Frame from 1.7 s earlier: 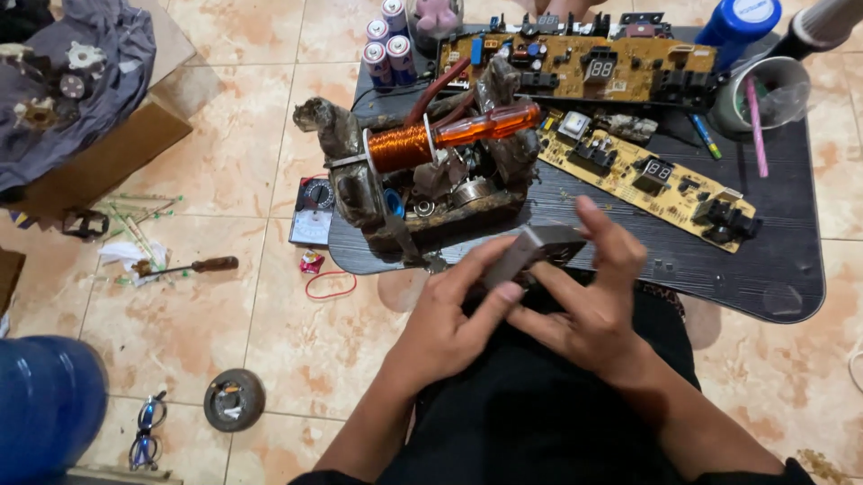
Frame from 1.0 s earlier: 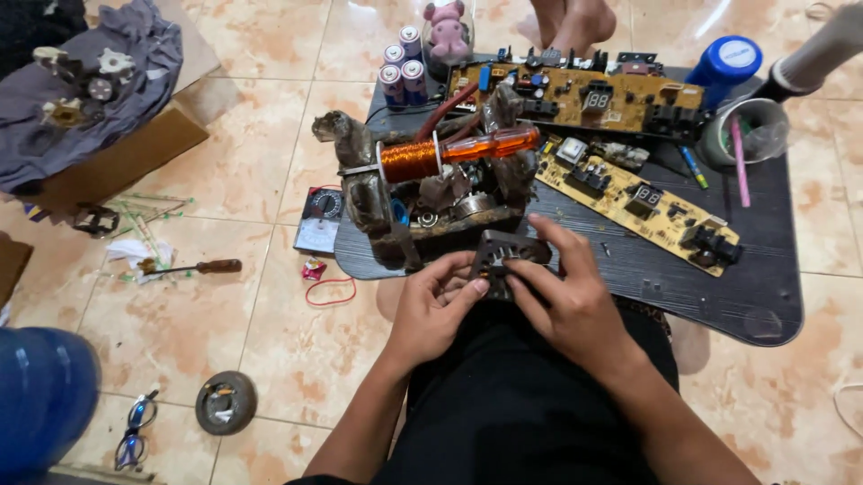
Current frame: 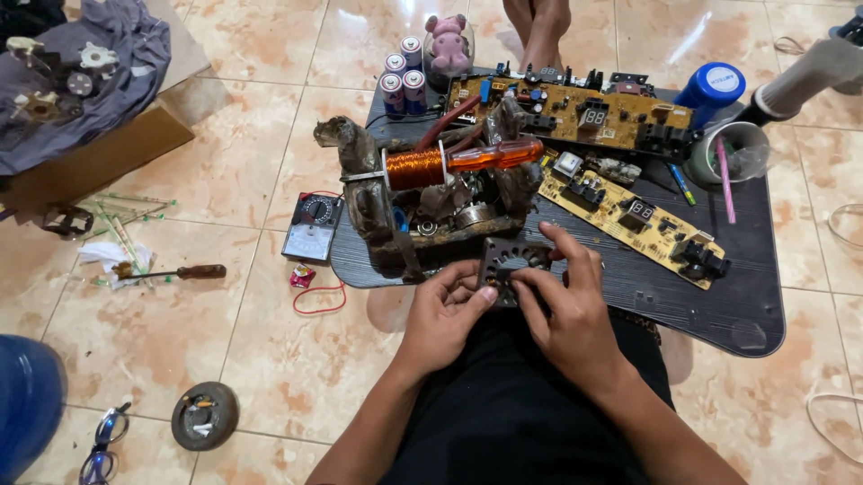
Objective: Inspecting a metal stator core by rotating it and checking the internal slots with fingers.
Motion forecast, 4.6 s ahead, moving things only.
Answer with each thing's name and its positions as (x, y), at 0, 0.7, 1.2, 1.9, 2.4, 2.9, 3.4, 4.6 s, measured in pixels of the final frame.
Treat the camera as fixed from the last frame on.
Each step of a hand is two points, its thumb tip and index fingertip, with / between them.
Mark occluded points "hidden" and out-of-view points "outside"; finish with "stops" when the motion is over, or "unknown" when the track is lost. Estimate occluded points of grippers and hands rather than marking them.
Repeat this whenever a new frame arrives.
square metal stator core: (514, 271) (507, 269) (499, 268) (493, 276) (494, 271) (491, 279) (495, 297) (479, 280)
left hand: (495, 291)/(492, 263) (500, 292)/(499, 269) (485, 289)/(480, 270) (469, 292)/(464, 271) (476, 297)/(468, 273) (480, 302)/(479, 284) (487, 307)/(493, 288) (457, 284)/(467, 273)
right hand: (520, 279)/(517, 277) (513, 286)/(516, 277) (517, 292)/(516, 273) (527, 292)/(529, 272) (489, 284)/(491, 268) (491, 285)/(495, 269) (495, 297)/(501, 294) (466, 312)/(474, 289)

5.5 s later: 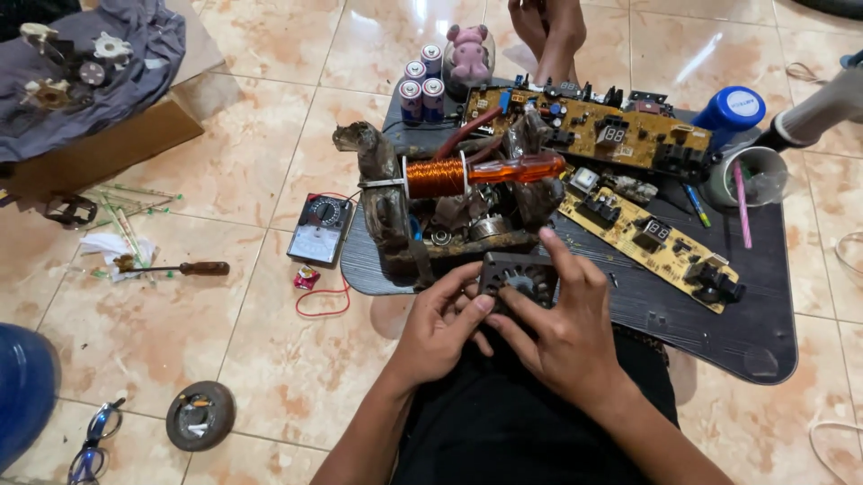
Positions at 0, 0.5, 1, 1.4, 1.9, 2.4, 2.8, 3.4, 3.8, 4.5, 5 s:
left hand: (488, 302)/(490, 263) (498, 307)/(500, 275) (493, 303)/(492, 270) (506, 310)/(506, 276) (503, 303)/(504, 272) (508, 306)/(511, 279) (505, 303)/(508, 278) (507, 300)/(510, 275) (514, 321)/(513, 284) (490, 295)/(488, 270) (489, 290)/(491, 262)
right hand: (492, 317)/(502, 286) (500, 326)/(499, 306) (524, 303)/(518, 280) (524, 302)/(529, 289) (526, 300)/(527, 292) (530, 296)/(536, 287) (531, 301)/(534, 292) (518, 312)/(522, 301) (525, 319)/(522, 301) (512, 321)/(509, 297) (501, 312)/(507, 285)

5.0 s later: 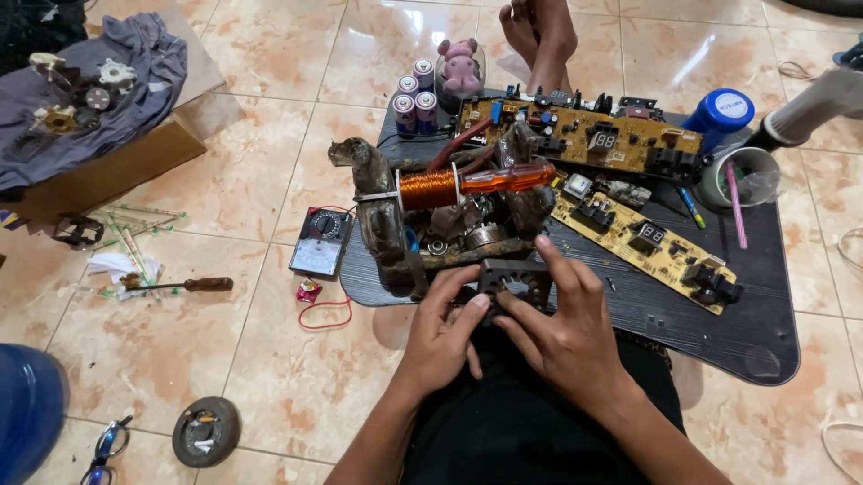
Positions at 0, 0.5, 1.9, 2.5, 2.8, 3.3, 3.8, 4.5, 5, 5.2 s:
square metal stator core: (515, 287) (517, 307) (514, 288) (519, 286) (528, 290) (522, 286) (520, 290) (515, 286) (522, 300) (521, 307)
left hand: (486, 297)/(487, 268) (486, 300)/(500, 291) (493, 314)/(484, 288) (500, 313)/(495, 287) (512, 317)/(508, 293) (513, 313)/(504, 291) (512, 318)/(505, 299) (499, 311)/(494, 296) (513, 327)/(506, 302) (514, 326)/(516, 309)
right hand: (498, 319)/(503, 291) (502, 334)/(516, 333) (497, 343)/(515, 291) (522, 304)/(526, 299) (525, 302)/(525, 300) (520, 310)/(522, 304) (523, 324)/(525, 312) (515, 320)/(518, 313) (518, 311)/(516, 307) (523, 309)/(527, 299)

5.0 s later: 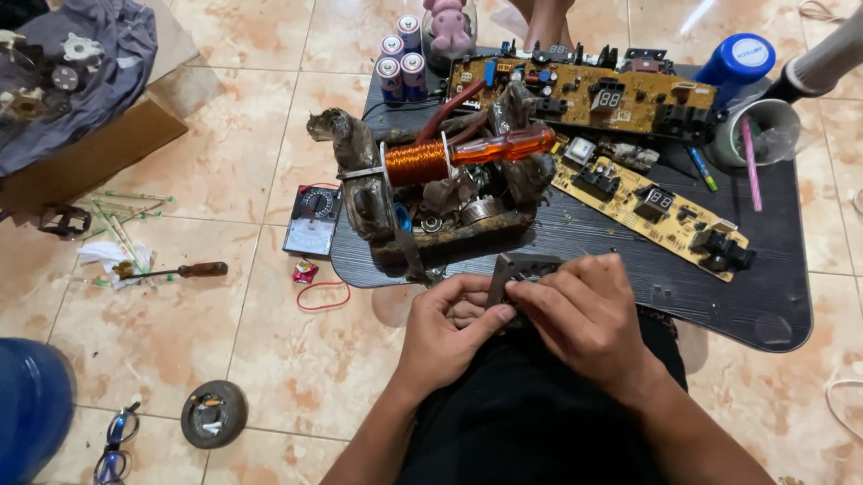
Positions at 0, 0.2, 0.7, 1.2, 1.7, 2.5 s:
square metal stator core: (519, 280) (518, 288) (517, 285) (507, 267) (523, 278) (529, 276)
left hand: (510, 308)/(503, 282) (511, 308)/(514, 289) (511, 300)/(509, 271) (484, 283)/(482, 252) (499, 298)/(494, 257) (501, 291)/(499, 256)
right hand: (515, 293)/(512, 289) (520, 291)/(524, 280) (516, 299)/(522, 284) (492, 303)/(501, 275) (496, 321)/(512, 292) (528, 286)/(536, 277)

